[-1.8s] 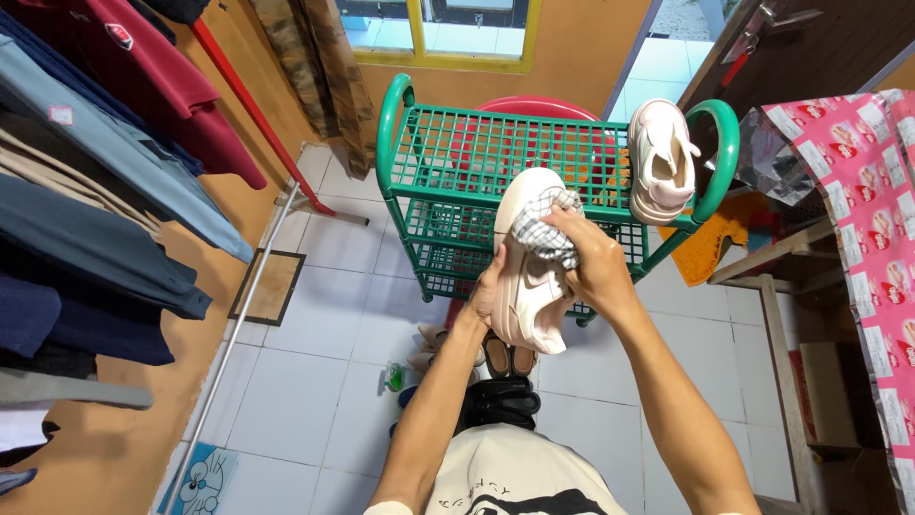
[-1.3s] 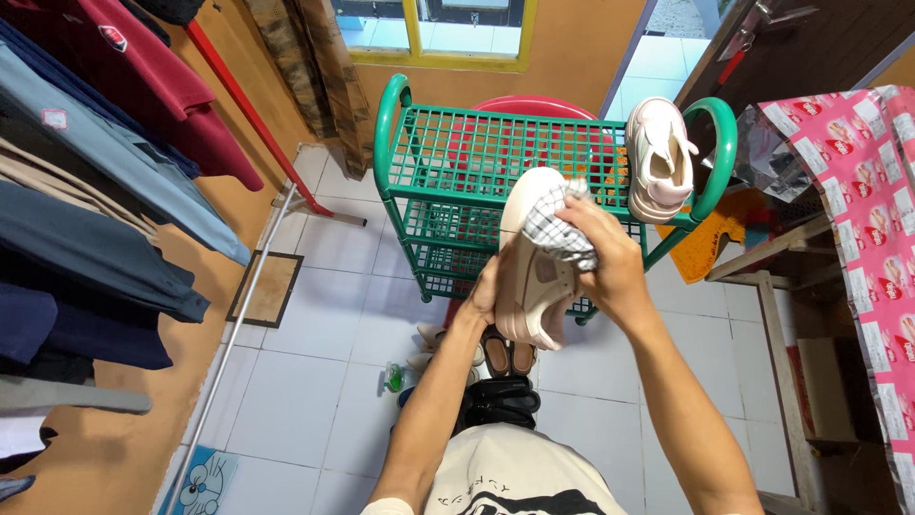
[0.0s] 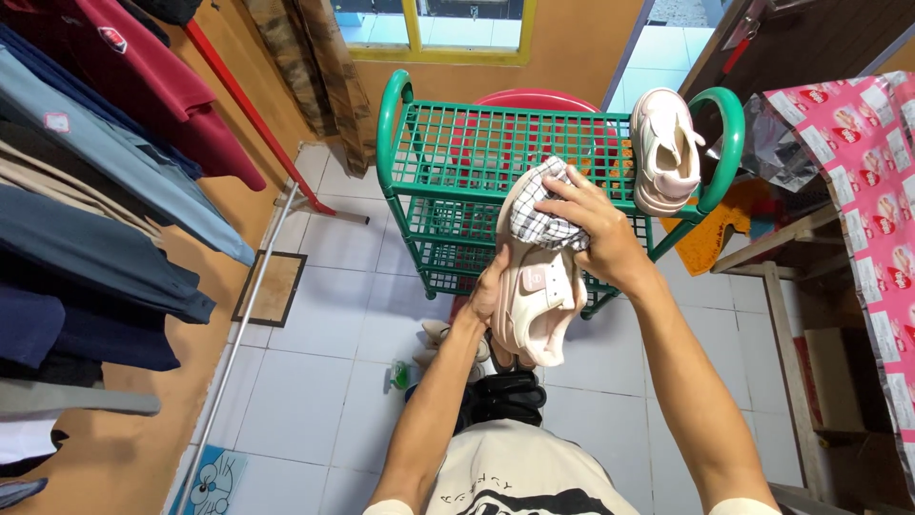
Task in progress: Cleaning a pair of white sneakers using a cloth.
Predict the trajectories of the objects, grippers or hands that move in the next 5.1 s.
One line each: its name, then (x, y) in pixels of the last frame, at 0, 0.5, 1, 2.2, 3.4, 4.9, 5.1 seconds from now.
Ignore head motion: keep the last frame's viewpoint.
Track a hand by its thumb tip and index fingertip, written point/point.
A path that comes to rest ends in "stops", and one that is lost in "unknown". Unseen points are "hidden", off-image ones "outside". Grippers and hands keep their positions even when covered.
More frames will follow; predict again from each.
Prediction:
white sneaker: (538, 269) (526, 265) (520, 254) (519, 245) (520, 244) (531, 249) (529, 249)
checkered cloth: (543, 207) (601, 192) (560, 202) (565, 191) (586, 200) (571, 204) (568, 224)
left hand: (503, 243)/(547, 238) (488, 243)/(529, 235) (490, 235)/(521, 232) (487, 240)/(505, 222) (488, 230)/(515, 220) (501, 225)/(552, 235) (498, 225)/(539, 225)
right hand: (573, 243)/(539, 205) (614, 221)/(591, 170) (582, 234)/(569, 184) (591, 224)/(574, 172) (586, 221)/(590, 175) (584, 229)/(575, 185) (585, 255)/(573, 209)

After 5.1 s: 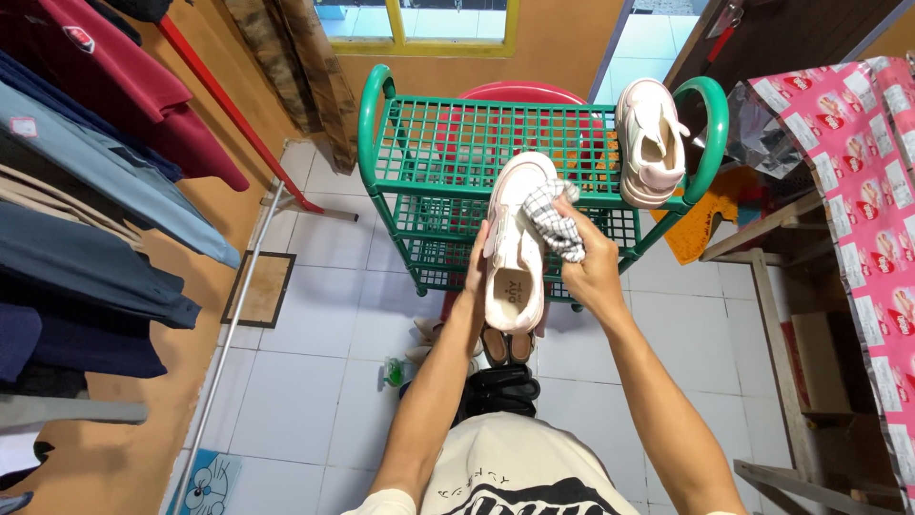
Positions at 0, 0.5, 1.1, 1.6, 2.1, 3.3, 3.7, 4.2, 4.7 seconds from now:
white sneaker: (516, 243) (509, 234) (515, 250) (513, 263) (515, 242) (501, 242) (494, 240) (514, 251) (513, 255)
checkered cloth: (553, 217) (539, 302) (569, 178) (556, 219) (524, 278) (525, 248) (515, 330) (578, 193) (539, 247)
left hand: (485, 221)/(526, 219) (477, 219)/(528, 219) (480, 222)/(527, 222) (488, 237)/(526, 240) (487, 233)/(531, 233) (470, 246)/(505, 227) (466, 245)/(494, 225) (480, 252)/(493, 228) (486, 235)/(523, 232)
right hand: (571, 248)/(558, 202) (568, 328)/(535, 287) (586, 206)/(573, 164) (579, 261)/(561, 206) (549, 314)/(527, 262) (544, 272)/(527, 232) (572, 366)/(514, 318) (598, 224)/(582, 176) (570, 283)/(546, 228)

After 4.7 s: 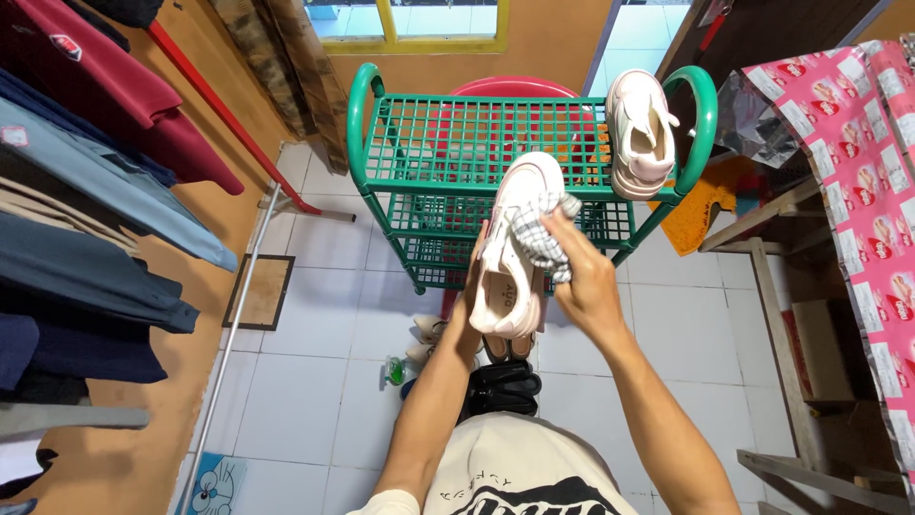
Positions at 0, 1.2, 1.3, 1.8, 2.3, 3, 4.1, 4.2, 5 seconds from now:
white sneaker: (515, 245) (515, 254) (513, 252) (506, 236) (518, 250) (505, 225) (515, 215) (520, 216) (543, 267)
checkered cloth: (540, 235) (553, 209) (550, 222) (530, 307) (572, 200) (567, 282) (540, 281) (540, 279) (538, 196)
left hand: (487, 226)/(524, 221) (487, 233)/(523, 231) (486, 233)/(522, 231) (477, 227)/(518, 222) (485, 242)/(502, 222) (463, 214)/(505, 197) (476, 216)/(523, 199) (477, 220)/(523, 205) (500, 242)/(519, 223)
right hand: (572, 269)/(546, 215) (573, 242)/(556, 194) (572, 253)/(553, 206) (566, 335)/(525, 295) (581, 224)/(572, 183) (566, 317)/(557, 267) (532, 300)/(515, 276) (530, 295)/(514, 271) (564, 202)/(541, 173)

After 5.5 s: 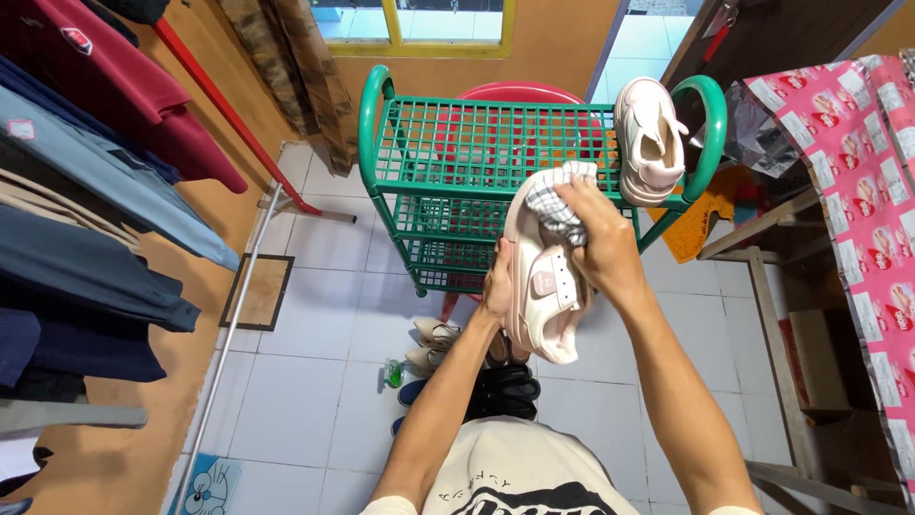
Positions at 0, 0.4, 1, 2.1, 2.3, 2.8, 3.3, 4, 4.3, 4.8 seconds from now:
white sneaker: (545, 267) (532, 249) (548, 265) (553, 275) (551, 275) (534, 258) (542, 267) (516, 249) (529, 259) (542, 269)
checkered cloth: (558, 202) (546, 262) (569, 193) (575, 185) (571, 197) (550, 271) (573, 199) (566, 275) (598, 196) (587, 220)
left hand: (502, 238)/(545, 234) (491, 228)/(541, 226) (502, 231)/(555, 227) (509, 238)/(558, 237) (505, 238)/(555, 240) (492, 227)/(545, 222) (497, 235)/(545, 231) (468, 226)/(520, 216) (484, 231)/(539, 228) (499, 234)/(552, 232)
right hand: (584, 239)/(560, 188) (575, 303)/(541, 256) (600, 228)/(573, 177) (601, 223)/(574, 171) (589, 241)/(571, 186) (585, 309)/(545, 264) (596, 233)/(576, 185) (594, 297)/(561, 258) (606, 222)/(598, 171) (597, 252)/(590, 201)

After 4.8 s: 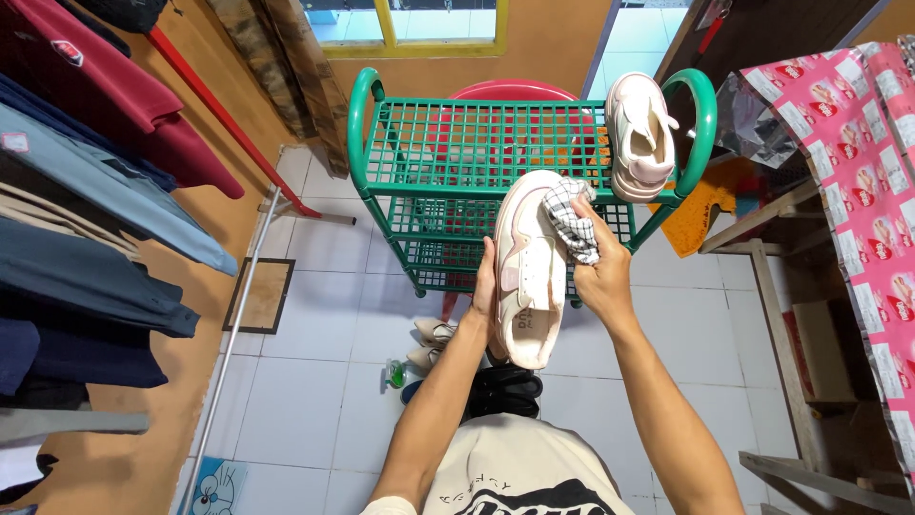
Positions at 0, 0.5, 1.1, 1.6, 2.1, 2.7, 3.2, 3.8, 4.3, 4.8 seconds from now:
white sneaker: (530, 269) (520, 258) (521, 268) (497, 249) (522, 262) (519, 259) (529, 274) (525, 267) (505, 241) (516, 241)
checkered cloth: (570, 219) (564, 268) (582, 221) (546, 288) (572, 205) (536, 286) (522, 220) (566, 190) (562, 245) (595, 243)
left hand: (486, 236)/(539, 232) (476, 232)/(531, 226) (478, 238)/(531, 234) (454, 231)/(497, 221) (473, 230)/(522, 223) (476, 231)/(527, 230) (492, 247)/(511, 233) (479, 237)/(522, 230) (457, 222)/(501, 208) (461, 218)/(514, 203)
right hand: (582, 251)/(573, 201) (575, 295)/(565, 248) (584, 246)/(587, 197) (559, 312)/(545, 271) (594, 241)/(578, 187) (572, 320)/(528, 285) (545, 251)/(509, 228) (566, 212)/(552, 174) (552, 268)/(545, 250) (594, 262)/(582, 225)

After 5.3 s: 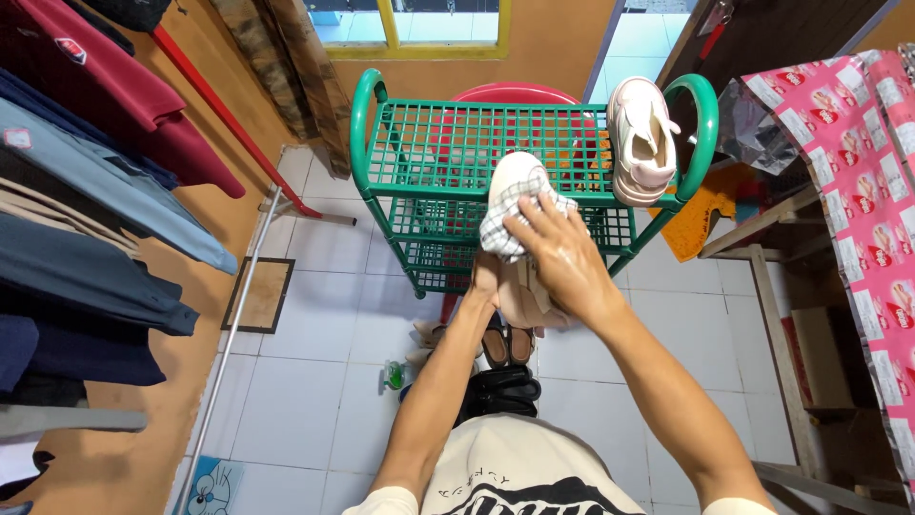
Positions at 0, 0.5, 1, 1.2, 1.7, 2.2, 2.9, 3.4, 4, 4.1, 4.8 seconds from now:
white sneaker: (523, 239) (510, 220) (504, 227) (495, 227) (483, 240) (456, 246) (470, 237) (495, 223) (520, 214) (525, 215) (555, 186)
checkered cloth: (520, 215) (523, 281) (551, 301) (558, 292) (525, 191) (462, 141) (468, 144) (460, 149) stops
left hand: (488, 222)/(520, 208) (463, 207)/(509, 194) (450, 215)/(481, 196) (443, 217)/(477, 198) (434, 233)/(467, 215) (407, 243)/(439, 220) (419, 229)/(455, 210) (446, 214)/(483, 196) (470, 201)/(513, 186) (474, 200)/(515, 185) (511, 190)/(520, 177)
right hand: (538, 245)/(508, 216) (526, 308)/(502, 282) (561, 321)/(538, 310) (582, 315)/(551, 293) (549, 225)/(524, 184) (489, 167)/(461, 133) (462, 189)/(486, 128) (559, 221)/(553, 192) (546, 311)/(553, 266) (548, 313)/(557, 273) (587, 264)/(586, 245)

